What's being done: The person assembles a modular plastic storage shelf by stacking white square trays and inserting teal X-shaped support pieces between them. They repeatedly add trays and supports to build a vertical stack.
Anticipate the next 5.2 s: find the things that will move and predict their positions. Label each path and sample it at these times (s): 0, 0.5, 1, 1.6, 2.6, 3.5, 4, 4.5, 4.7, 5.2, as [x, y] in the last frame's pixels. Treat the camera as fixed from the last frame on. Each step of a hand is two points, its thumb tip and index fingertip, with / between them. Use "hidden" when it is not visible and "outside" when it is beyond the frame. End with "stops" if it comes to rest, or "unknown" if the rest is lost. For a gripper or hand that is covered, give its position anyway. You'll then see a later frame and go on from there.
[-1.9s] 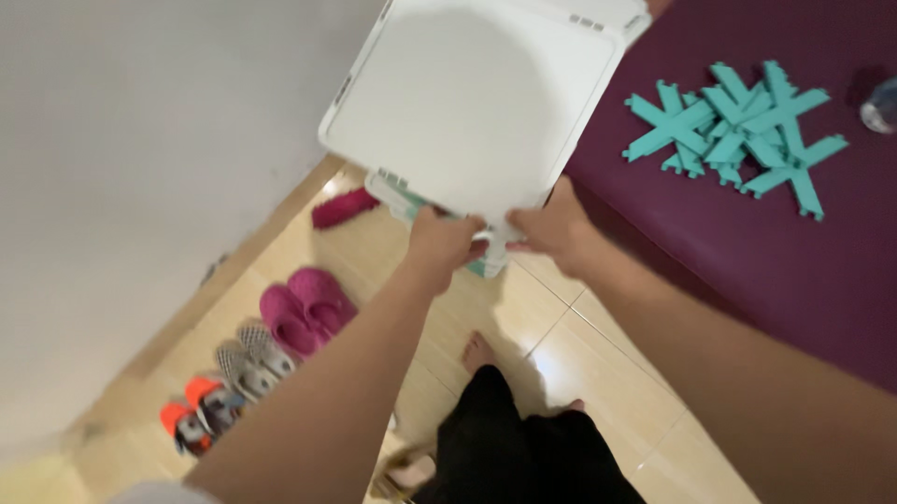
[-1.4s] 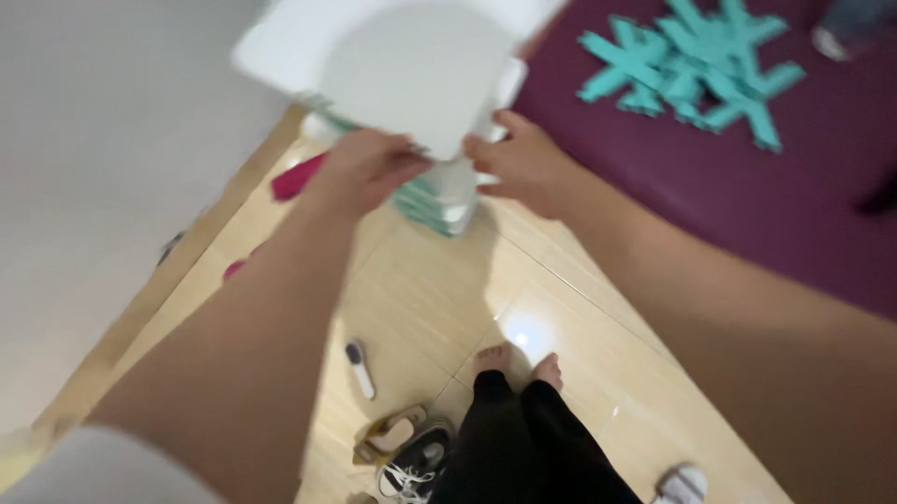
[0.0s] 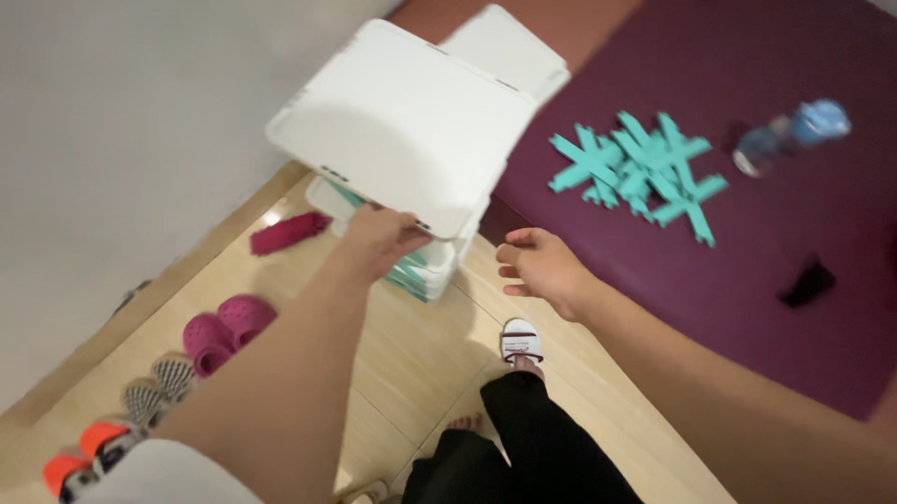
white square tray: [399, 129] [402, 149] [400, 138] [388, 206] [389, 240] [374, 178] [379, 179] [380, 183] [382, 186] [386, 171]
left hand: [415, 216]/[413, 197] [404, 243]/[390, 234] [389, 392]/[378, 378] outside outside outside outside outside outside outside
right hand: [499, 252]/[505, 244] [429, 250]/[426, 239] [435, 227]/[431, 222] [428, 234]/[426, 233] [400, 251]/[396, 240] [394, 268]/[392, 258] [401, 267]/[401, 259] [406, 257]/[405, 250] [407, 256]/[407, 251] [419, 240]/[419, 237]

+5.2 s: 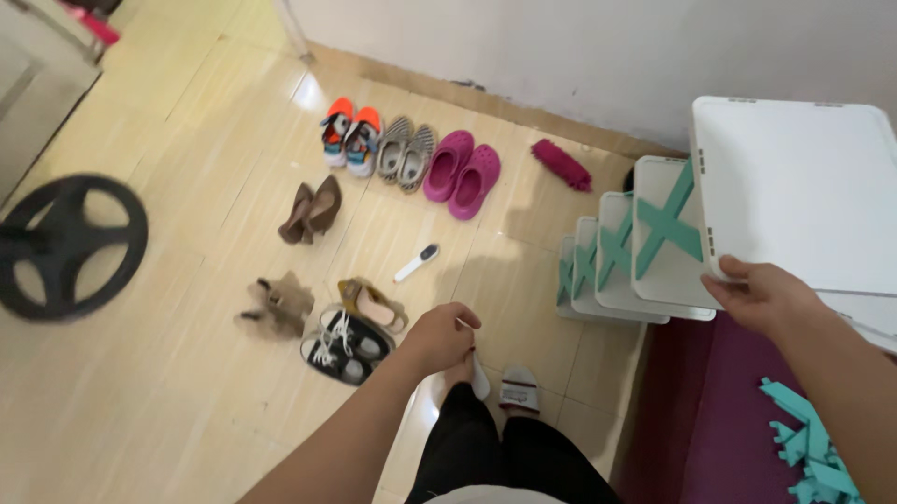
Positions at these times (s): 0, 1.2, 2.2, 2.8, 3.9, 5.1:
white square tray: [796, 199] [760, 205] [754, 214] [766, 218] [767, 219] [708, 190]
white and teal stacked shelf: [638, 249] [638, 249] [638, 249] [638, 249] [638, 249] [596, 260]
left hand: [467, 335]/[475, 325] [679, 248]/[683, 228] [690, 245]/[676, 232] [687, 162]/[678, 172] [690, 239]/[684, 249] [649, 129]/[650, 128]
right hand: [730, 261]/[724, 261] [716, 247]/[713, 247] [700, 261]/[701, 269] [706, 261]/[714, 266] [704, 258]/[705, 265] [771, 288]/[755, 292]

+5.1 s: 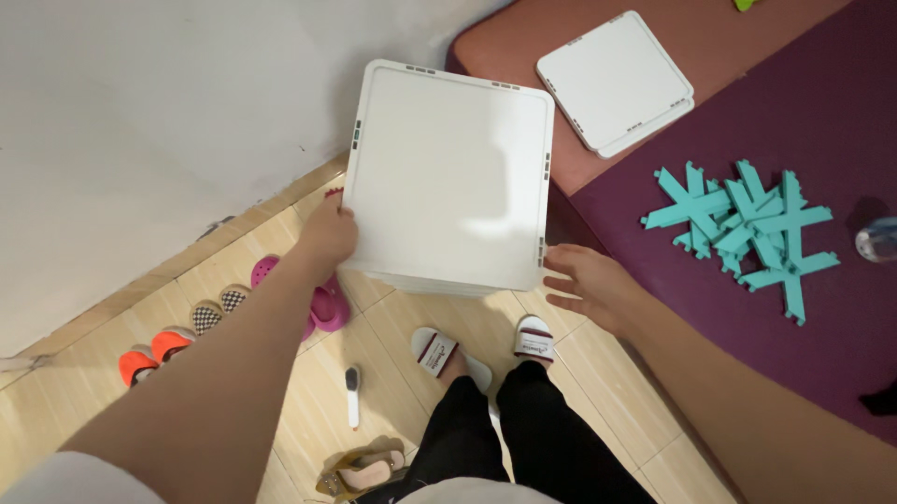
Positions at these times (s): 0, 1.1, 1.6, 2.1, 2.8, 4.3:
white square tray: [448, 175] [357, 188] stops
white and teal stacked shelf: [442, 284] [494, 210] stops
teal X-shaped support: [692, 207] [692, 207] [692, 207] [712, 193] [812, 94] [576, 144]
left hand: [346, 209]/[348, 200] [659, 206]/[657, 174] [681, 188]/[681, 165] [643, 204]/[644, 189] [695, 161]/[686, 156] [615, 219]/[608, 207]
right hand: [553, 253]/[550, 251] [725, 254]/[720, 243] [755, 217]/[756, 204] [726, 217]/[746, 196] [803, 100]/[800, 109] [629, 213]/[596, 166]

